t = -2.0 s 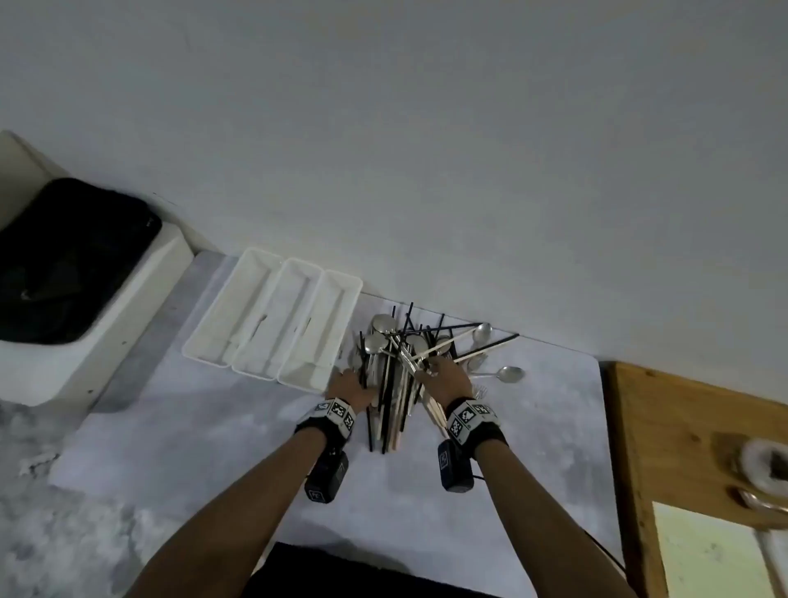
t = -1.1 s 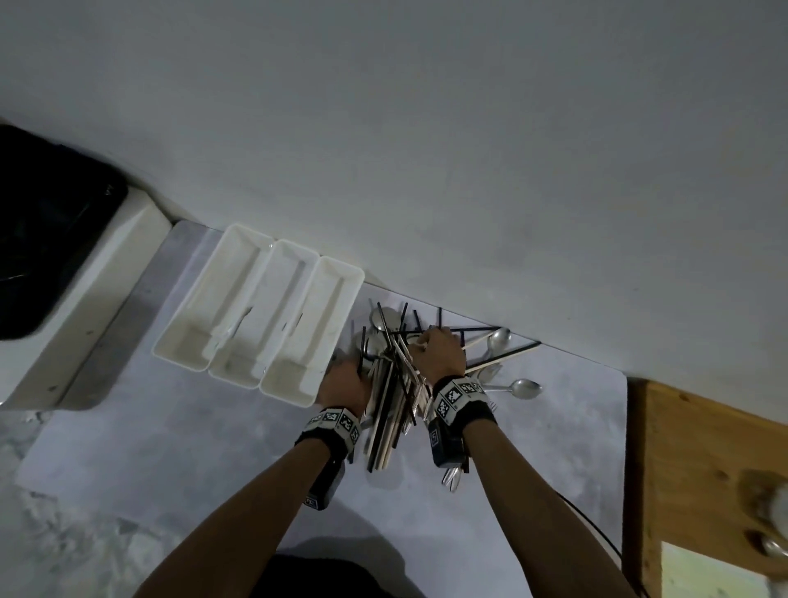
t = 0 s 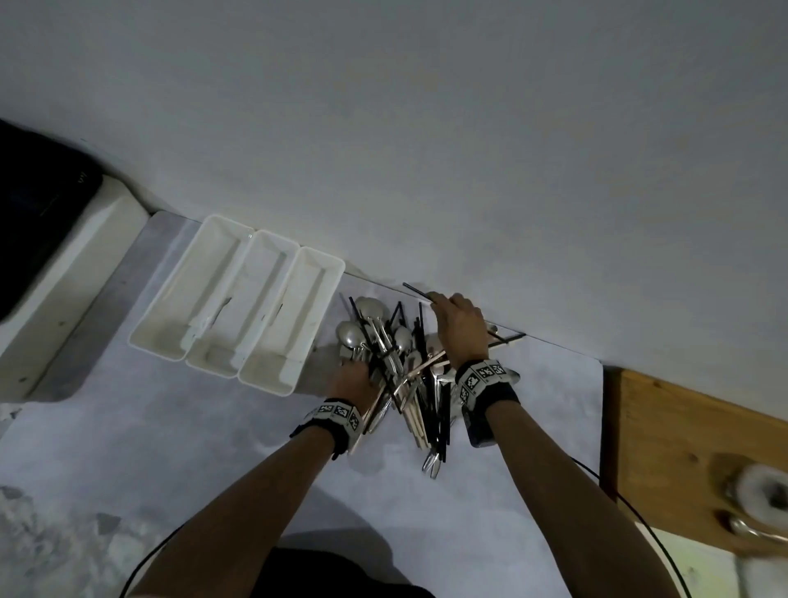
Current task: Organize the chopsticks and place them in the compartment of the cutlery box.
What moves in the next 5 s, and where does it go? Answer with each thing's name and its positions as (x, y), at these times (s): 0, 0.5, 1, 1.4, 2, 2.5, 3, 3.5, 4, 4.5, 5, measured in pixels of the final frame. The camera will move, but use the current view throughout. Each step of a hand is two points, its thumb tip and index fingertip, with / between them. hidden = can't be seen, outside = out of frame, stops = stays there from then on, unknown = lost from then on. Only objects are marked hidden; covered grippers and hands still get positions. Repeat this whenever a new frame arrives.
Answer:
bunch of black and wooden chopsticks: hidden (360, 363) (380, 347) (376, 352) (377, 378) (377, 381) (375, 386) (356, 405) (363, 386) (361, 368) (358, 364)
bunch of black and wooden chopsticks: (443, 305) (447, 342) (460, 347) (471, 360) (432, 398) (455, 390) (469, 388) (431, 399) (407, 384) (415, 372) (444, 379)
left hand: (379, 365)/(368, 380) (364, 368)/(350, 374) (406, 370)/(378, 356) (380, 375)/(375, 382) (382, 417)/(359, 404) (368, 402)/(361, 410) (364, 413)/(355, 417) (362, 448)/(344, 443) (363, 418)/(345, 416) (358, 393)/(353, 384) (355, 391)/(346, 399)
right hand: (440, 315)/(431, 299) (439, 341)/(478, 360) (449, 360)/(463, 369) (465, 371)/(464, 379) (417, 417)/(438, 423) (451, 412)/(453, 418) (463, 413)/(464, 416) (420, 431)/(433, 424) (396, 409)/(411, 407) (412, 397)/(414, 404) (438, 406)/(443, 409)

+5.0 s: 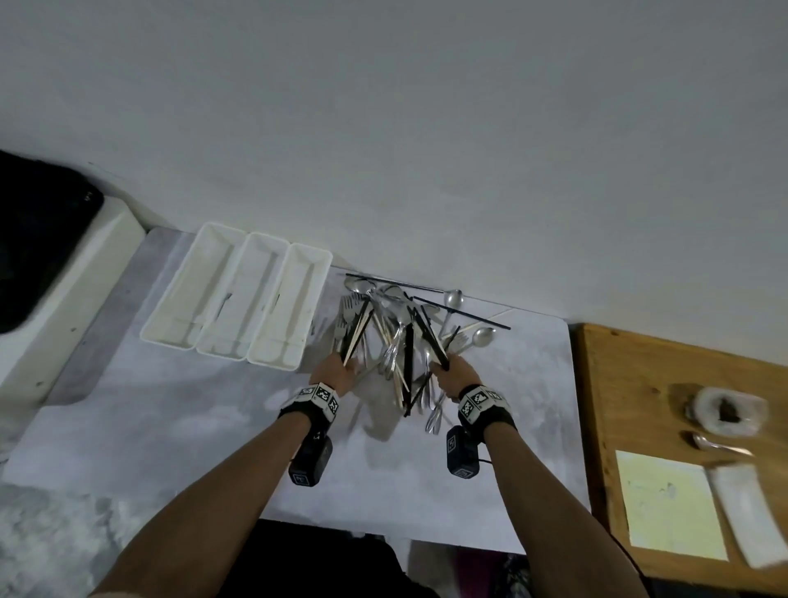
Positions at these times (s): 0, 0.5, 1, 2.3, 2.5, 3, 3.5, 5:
bunch of black and wooden chopsticks: (355, 335) (351, 357) (338, 358) (346, 345) (344, 343) (343, 342) (341, 344) (430, 333)
bunch of black and wooden chopsticks: (432, 340) (446, 358) (426, 355) (400, 343) (400, 339) (410, 340) (415, 342) (468, 309)
left hand: (355, 358)/(347, 370) (354, 387)/(342, 390) (343, 387)/(328, 390) (341, 374)/(328, 368) (339, 369)/(328, 365) (341, 361)/(329, 371) (345, 364)/(342, 376) (445, 353)/(436, 361)
right hand: (429, 363)/(434, 368) (444, 383)/(449, 391) (417, 380)/(429, 382) (402, 370)/(411, 378) (405, 370)/(410, 373) (398, 356)/(408, 368) (402, 362)/(414, 379) (474, 330)/(479, 318)

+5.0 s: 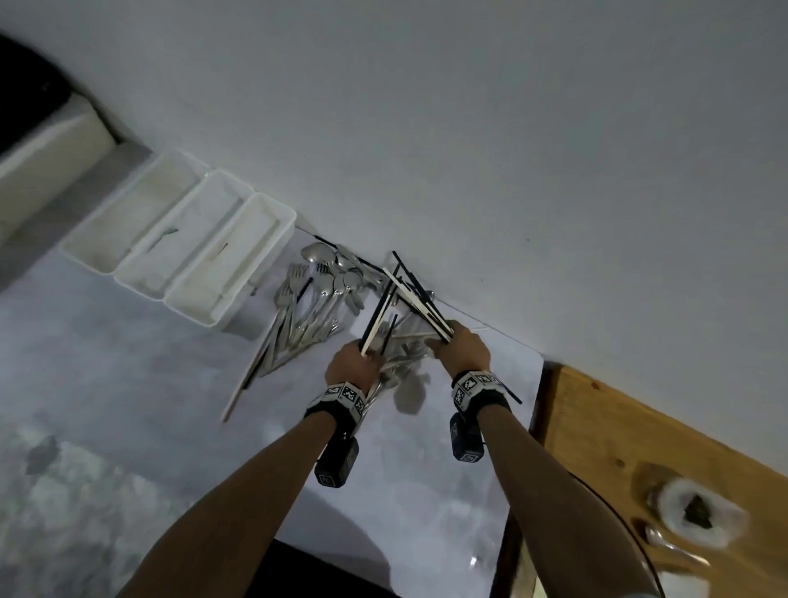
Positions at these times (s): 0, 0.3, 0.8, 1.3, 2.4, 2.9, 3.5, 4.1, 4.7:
bunch of black and wooden chopsticks: (374, 328) (377, 333) (362, 328) (339, 330) (262, 321) (280, 321) (283, 309) (300, 305) (302, 303)
bunch of black and wooden chopsticks: (428, 313) (420, 311) (411, 313) (398, 308) (358, 268) (350, 265) (370, 276) (383, 321) (378, 335)
left hand: (383, 354)/(372, 360) (394, 354)/(375, 358) (362, 354)/(350, 352) (335, 347)/(323, 352) (263, 353)/(251, 345) (278, 348)/(267, 350) (279, 335)/(265, 330) (301, 336)/(293, 323) (292, 337)/(282, 328)
right hand: (427, 338)/(440, 327) (432, 339)/(439, 318) (418, 337)/(433, 326) (420, 325)/(432, 318) (377, 291)/(385, 272) (364, 291)/(377, 288) (377, 294)/(396, 304) (374, 350)/(375, 349) (355, 346)/(357, 359)

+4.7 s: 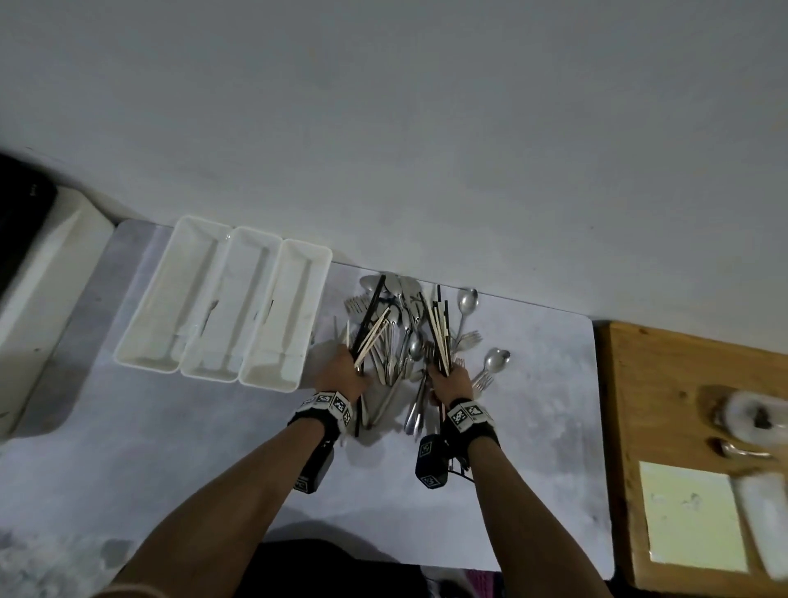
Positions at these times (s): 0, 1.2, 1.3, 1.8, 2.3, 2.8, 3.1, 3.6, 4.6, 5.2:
bunch of black and wooden chopsticks: (367, 339) (387, 353) (385, 354) (387, 346) (387, 323) (379, 329) (343, 324) (257, 332) (247, 266) (283, 298)
bunch of black and wooden chopsticks: (442, 345) (440, 355) (439, 354) (439, 351) (439, 349) (442, 347) (420, 341) (384, 332) (328, 292) (312, 296)
left hand: (369, 374)/(356, 368) (374, 380)/(365, 378) (374, 379)/(364, 378) (379, 365)/(355, 353) (374, 346)/(374, 350) (382, 341)/(366, 369) (357, 339)/(346, 372) (273, 336)/(279, 362) (251, 266)/(259, 263) (273, 305)/(287, 296)
right hand: (425, 363)/(428, 374) (428, 375)/(430, 382) (429, 376)/(431, 385) (429, 373)/(432, 384) (425, 365)/(429, 384) (421, 357)/(425, 380) (398, 355)/(407, 380) (355, 337)/(360, 378) (300, 283)/(289, 309) (287, 297)/(301, 296)

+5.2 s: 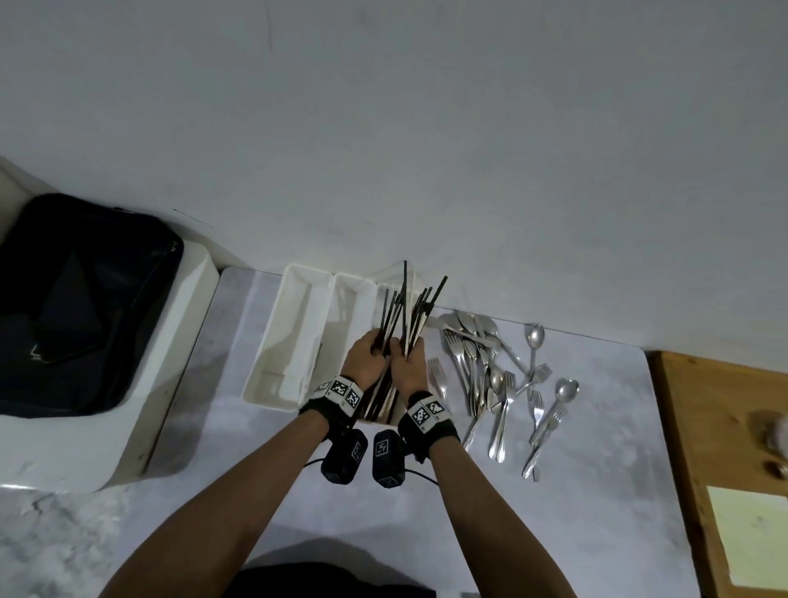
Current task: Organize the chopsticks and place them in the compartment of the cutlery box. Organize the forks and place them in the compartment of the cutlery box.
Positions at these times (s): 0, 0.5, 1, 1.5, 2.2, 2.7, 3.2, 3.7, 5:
bunch of black and wooden chopsticks: (385, 339) (378, 351) (387, 358) stops
bunch of black and wooden chopsticks: (410, 337) (392, 350) (401, 360) stops
bunch of metal forks: hidden hidden hidden hidden hidden (487, 394) (490, 389) (436, 380) (434, 368)
bunch of metal forks: hidden hidden hidden (541, 434) (551, 436) (565, 437) (548, 403) (547, 378) (474, 333)
left hand: (383, 347)/(391, 338) (368, 364)/(382, 341) (368, 357)/(376, 346) (368, 374)/(364, 337) (485, 403)/(475, 389) (516, 418)/(501, 394) (502, 405)/(499, 394) (454, 393)/(428, 390) (442, 378)/(444, 386)
right hand: (395, 338)/(401, 337) (385, 373)/(385, 350) (404, 375)/(397, 356) (404, 377)/(414, 341) (543, 419)/(561, 426) (564, 431)/(572, 427) (532, 415)/(543, 405) (538, 375)/(542, 379) (472, 339)/(472, 334)

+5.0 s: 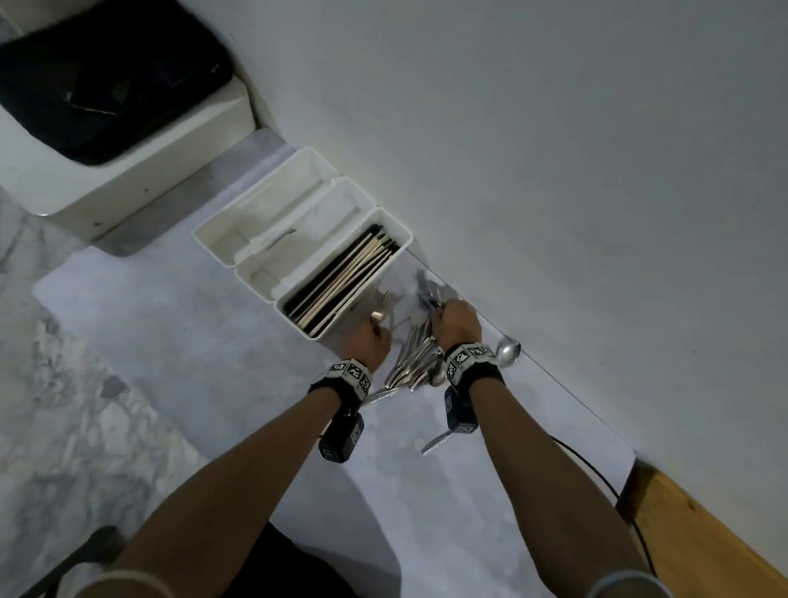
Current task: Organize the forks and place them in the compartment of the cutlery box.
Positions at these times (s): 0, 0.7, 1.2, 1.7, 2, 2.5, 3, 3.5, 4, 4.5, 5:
bunch of metal forks: (379, 314) (416, 320) (391, 316) (379, 337) (368, 313) (336, 293) (333, 286) (340, 291) (345, 294) (280, 202) (264, 165)
bunch of metal forks: (436, 302) (507, 356) (483, 362) (454, 373) (465, 354) (407, 389) (397, 383) (401, 406) (421, 394) (354, 223) (306, 155)
left hand: (381, 328)/(379, 338) (411, 331)/(406, 341) (380, 329)/(378, 329) (375, 345)/(374, 322) (382, 325)/(372, 334) (348, 304)/(331, 324) (337, 299)/(318, 311) (345, 305)/(318, 314) (346, 303)/(332, 313) (295, 219)/(277, 234) (272, 181)/(270, 183)
right hand: (436, 313)/(442, 311) (501, 375)/(495, 378) (479, 369)/(473, 371) (453, 378)/(452, 382) (450, 349)/(448, 371) (390, 388)/(400, 405) (380, 403)/(391, 405) (384, 417)/(385, 415) (410, 408)/(405, 405) (364, 212)/(350, 248) (323, 155)/(307, 189)

